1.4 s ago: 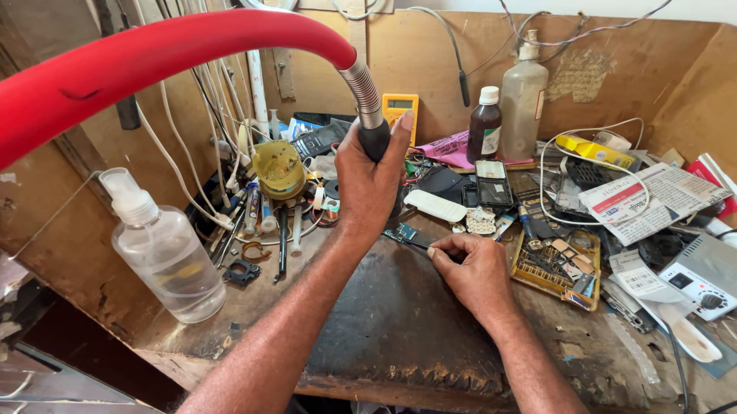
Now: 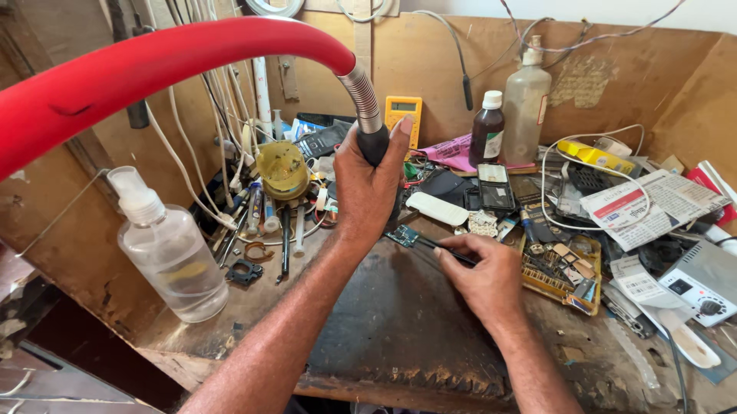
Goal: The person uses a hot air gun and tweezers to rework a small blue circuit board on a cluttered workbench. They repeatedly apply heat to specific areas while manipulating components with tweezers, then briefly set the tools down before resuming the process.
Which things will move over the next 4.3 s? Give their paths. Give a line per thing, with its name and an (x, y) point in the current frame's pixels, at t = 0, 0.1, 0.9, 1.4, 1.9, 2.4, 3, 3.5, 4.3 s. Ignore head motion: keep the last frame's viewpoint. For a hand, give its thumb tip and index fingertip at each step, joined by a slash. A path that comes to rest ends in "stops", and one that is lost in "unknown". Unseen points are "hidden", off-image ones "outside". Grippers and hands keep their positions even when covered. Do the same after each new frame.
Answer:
black tweezers: (443, 248) (447, 244) (464, 225) (458, 237) (454, 236) (447, 242) (441, 248) stops
right hand: (439, 254)/(444, 243) (443, 249)/(447, 239) (461, 223)/(461, 221) (447, 237)/(449, 233) (441, 240)/(443, 226) (437, 242)/(436, 235) (430, 249)/(432, 243) stops

